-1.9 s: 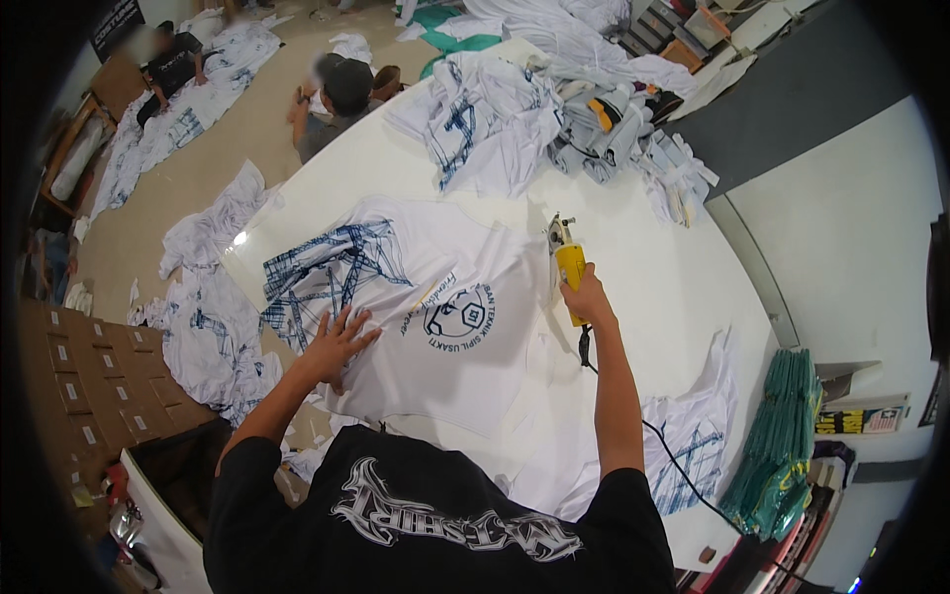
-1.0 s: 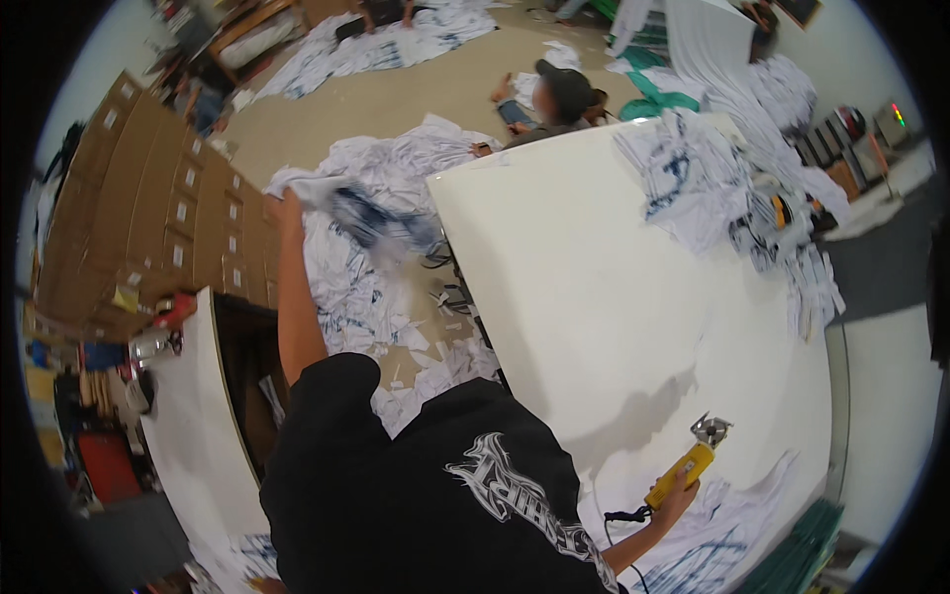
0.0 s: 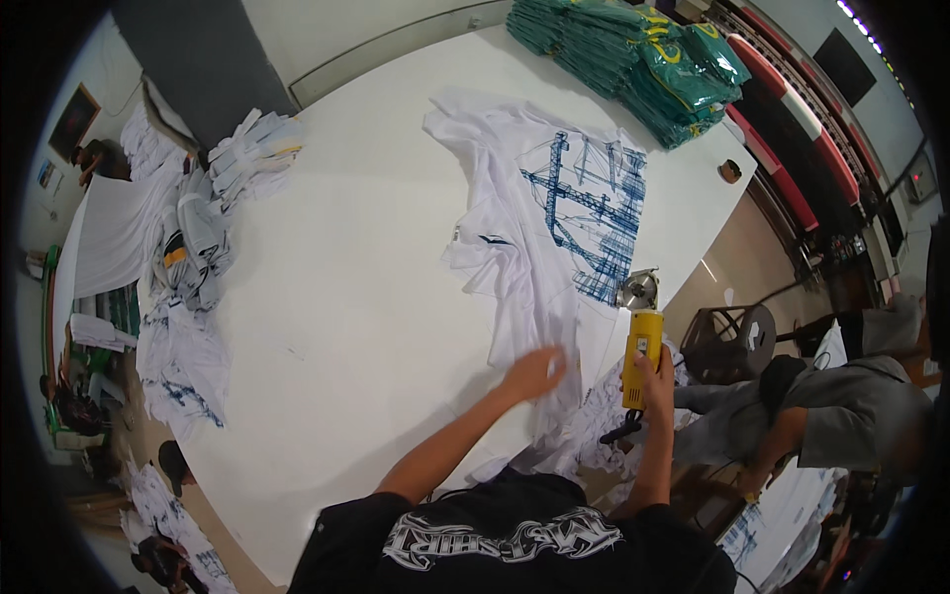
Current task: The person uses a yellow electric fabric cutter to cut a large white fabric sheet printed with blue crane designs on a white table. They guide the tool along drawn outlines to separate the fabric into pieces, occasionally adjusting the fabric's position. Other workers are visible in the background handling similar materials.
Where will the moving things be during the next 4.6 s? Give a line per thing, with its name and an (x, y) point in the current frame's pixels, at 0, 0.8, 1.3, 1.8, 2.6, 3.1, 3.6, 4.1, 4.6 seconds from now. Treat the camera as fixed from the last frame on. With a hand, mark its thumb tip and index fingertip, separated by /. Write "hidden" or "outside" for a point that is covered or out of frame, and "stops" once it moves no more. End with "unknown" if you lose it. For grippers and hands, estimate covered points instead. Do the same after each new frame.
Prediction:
yellow electric fabric cutter: (643, 339) (558, 229) (512, 224) (558, 265) (593, 415) (562, 449) (527, 468) (512, 446) (492, 424)
white fabric with blue crane print: (546, 230) (415, 208) (395, 254) (395, 279) (419, 295) stops
left hand: (564, 366)/(560, 356) (386, 268)/(345, 246) (337, 434)/(289, 384) (363, 470)/(310, 422) (517, 464)/(514, 450) (483, 409)/(489, 386) (379, 484)/(330, 450) (388, 490)/(336, 457) (387, 491)/(337, 458)
right hand: (639, 355)/(644, 345) (556, 244)/(563, 234) (513, 234)/(520, 231) (561, 274)/(563, 271) (586, 436)/(594, 420) (548, 477)/(574, 455) (532, 496)/(549, 467) (520, 473)/(535, 441) (500, 449)/(512, 415)

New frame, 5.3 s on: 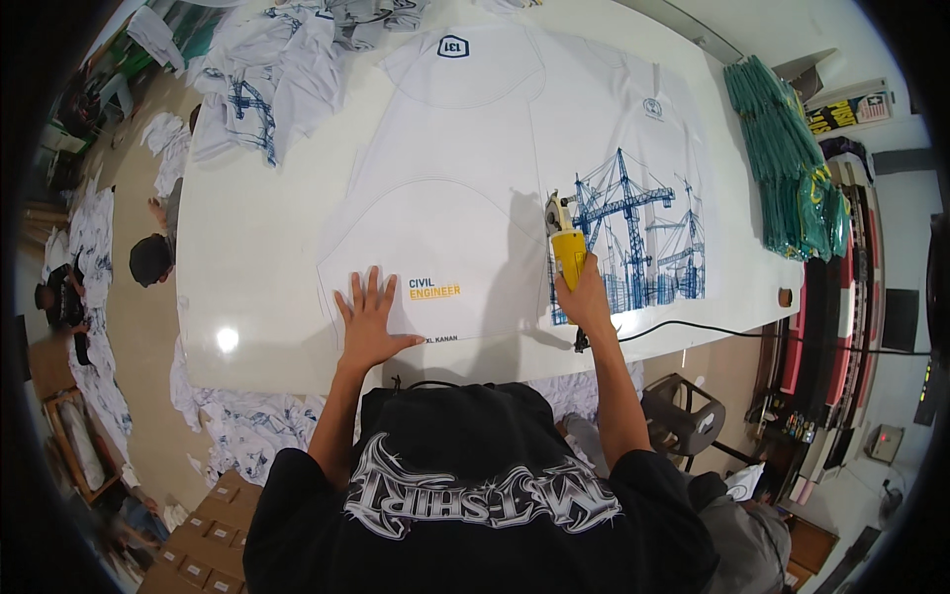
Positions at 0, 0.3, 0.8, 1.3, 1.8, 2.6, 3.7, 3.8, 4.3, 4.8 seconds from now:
yellow electric fabric cutter: (567, 249) (563, 206) (555, 138) (574, 160) (658, 275) (578, 276) (561, 229) (563, 220) (561, 180) (546, 142)
white fabric with blue crane print: (534, 193) (534, 193) (534, 193) (534, 193) (570, 195) (600, 219) (614, 204) stops
right hand: (561, 276)/(584, 259) (557, 229)/(579, 215) (549, 161)/(572, 152) (569, 177)/(586, 173) (656, 286)/(659, 282) (568, 300)/(595, 291) (547, 250)/(573, 247) (550, 245)/(575, 238) (559, 208)/(578, 194) (552, 169)/(565, 149)

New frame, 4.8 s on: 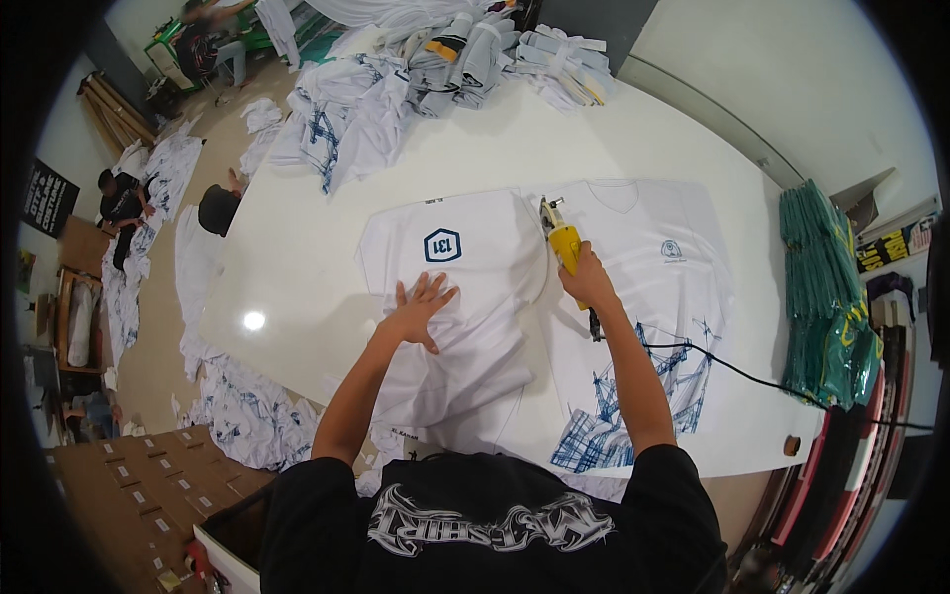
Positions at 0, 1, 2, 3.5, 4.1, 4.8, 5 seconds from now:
yellow electric fabric cutter: (564, 242) (671, 310) (576, 467) (555, 431) (598, 351) (634, 255) (645, 246)
white fabric with blue crane print: (641, 312) (634, 314) (524, 261) stops
white fabric piece with sleeve prints: (453, 312) (365, 288) stops
left hand: (431, 357)/(454, 291) (558, 270)/(549, 242) (469, 365)/(490, 299) (475, 398)/(506, 338) stops
right hand: (563, 269)/(582, 252) (667, 320)/(665, 320) (555, 487)/(585, 480) (532, 449)/(558, 450) (578, 371)/(604, 368) (619, 274)/(644, 272) (630, 266)/(652, 261)

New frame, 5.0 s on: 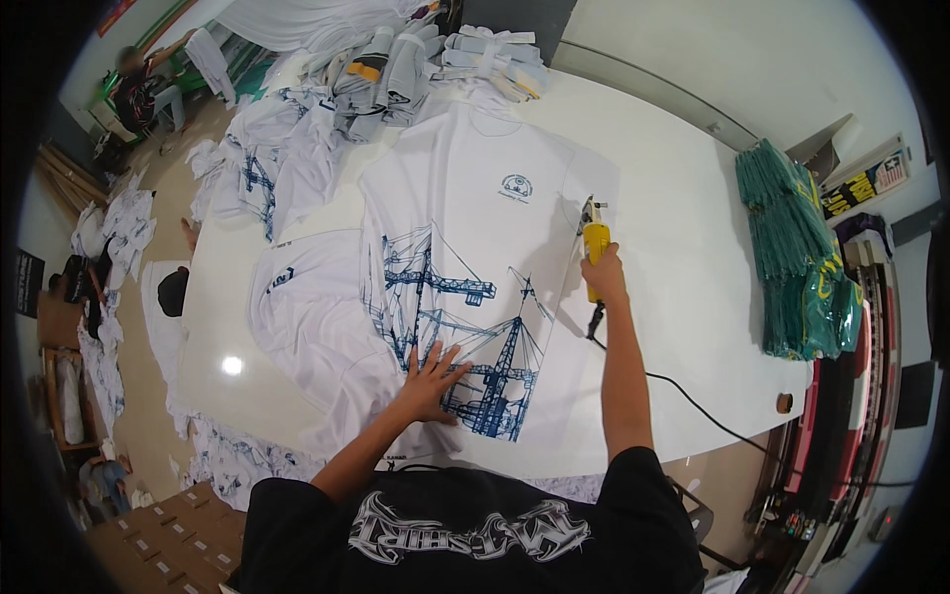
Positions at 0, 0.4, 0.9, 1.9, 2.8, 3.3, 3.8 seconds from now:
yellow electric fabric cutter: (595, 238) (601, 253) (595, 242) (586, 189) (621, 338) (544, 486) (500, 463)
white fabric with blue crane print: (478, 275) (478, 275) (478, 275) (478, 275) (402, 305) (398, 323) hidden
left hand: (452, 427)/(468, 365) (448, 429)/(464, 366) (446, 429)/(465, 366) (458, 431)/(473, 370) (344, 381)/(336, 362) (372, 412)/(373, 341) unknown
right hand: (583, 261)/(606, 251) (609, 281)/(620, 260) (600, 269)/(611, 246) (570, 206)/(601, 198) (614, 349)/(623, 352) (526, 507)/(557, 495) (483, 486)/(513, 476)

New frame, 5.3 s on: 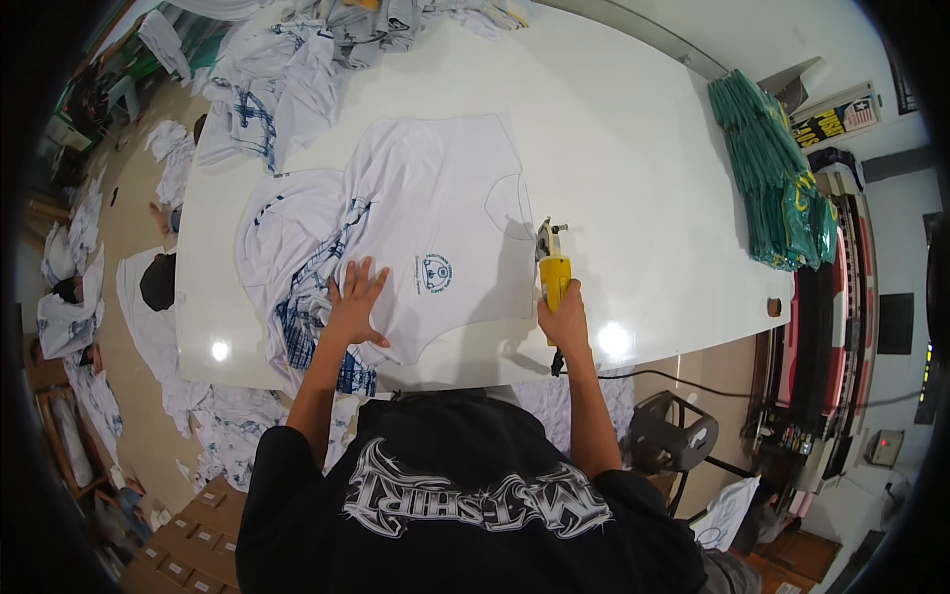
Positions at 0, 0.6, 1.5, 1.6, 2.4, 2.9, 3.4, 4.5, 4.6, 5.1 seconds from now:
yellow electric fabric cutter: (554, 273) (566, 297) (545, 262) (543, 255) (540, 214) (549, 256) (538, 238) (519, 144) (509, 131) (509, 156)
white fabric with blue crane print: (416, 245) (408, 250) (411, 249) (411, 249) (411, 249) (391, 259) (393, 257) (393, 257) (393, 257) (404, 256)
right hand: (544, 299)/(567, 287) (571, 324)/(585, 297) (547, 290)/(565, 268) (542, 283)/(561, 263) (527, 234)/(554, 226) (542, 285)/(565, 265) (532, 266)/(554, 251) (519, 170)/(537, 153) (508, 157)/(526, 142) (514, 172)/(518, 166)

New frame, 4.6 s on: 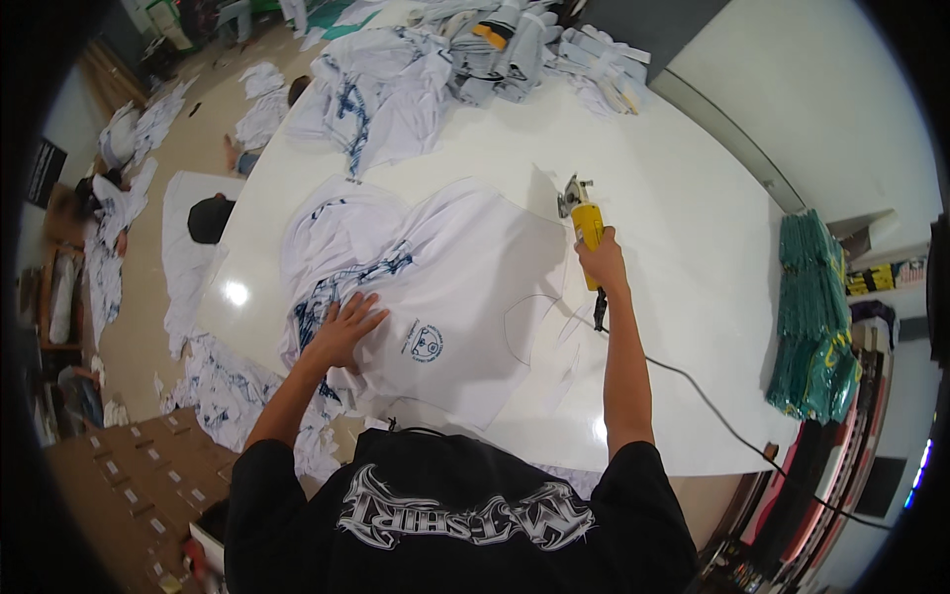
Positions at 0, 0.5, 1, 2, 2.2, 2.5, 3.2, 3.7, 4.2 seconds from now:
yellow electric fabric cutter: (586, 221) (577, 246) (621, 398) (549, 434) (552, 429) (558, 422) (569, 399) (570, 383) (566, 367)
white fabric with blue crane print: (433, 304) (446, 306) (546, 274) (512, 286) stops
left hand: (355, 369)/(382, 310) (444, 261)/(422, 239) (506, 334)/(521, 282) (445, 339)/(467, 289) (445, 339)/(468, 289) unknown
right hand: (577, 247)/(598, 237) (576, 265)/(582, 257) (612, 419)/(633, 403) (527, 452)/(559, 446) (531, 447)/(560, 440) (538, 442)/(567, 434) (558, 423)/(585, 404) (567, 409)/(588, 382) (569, 395)/(586, 364)

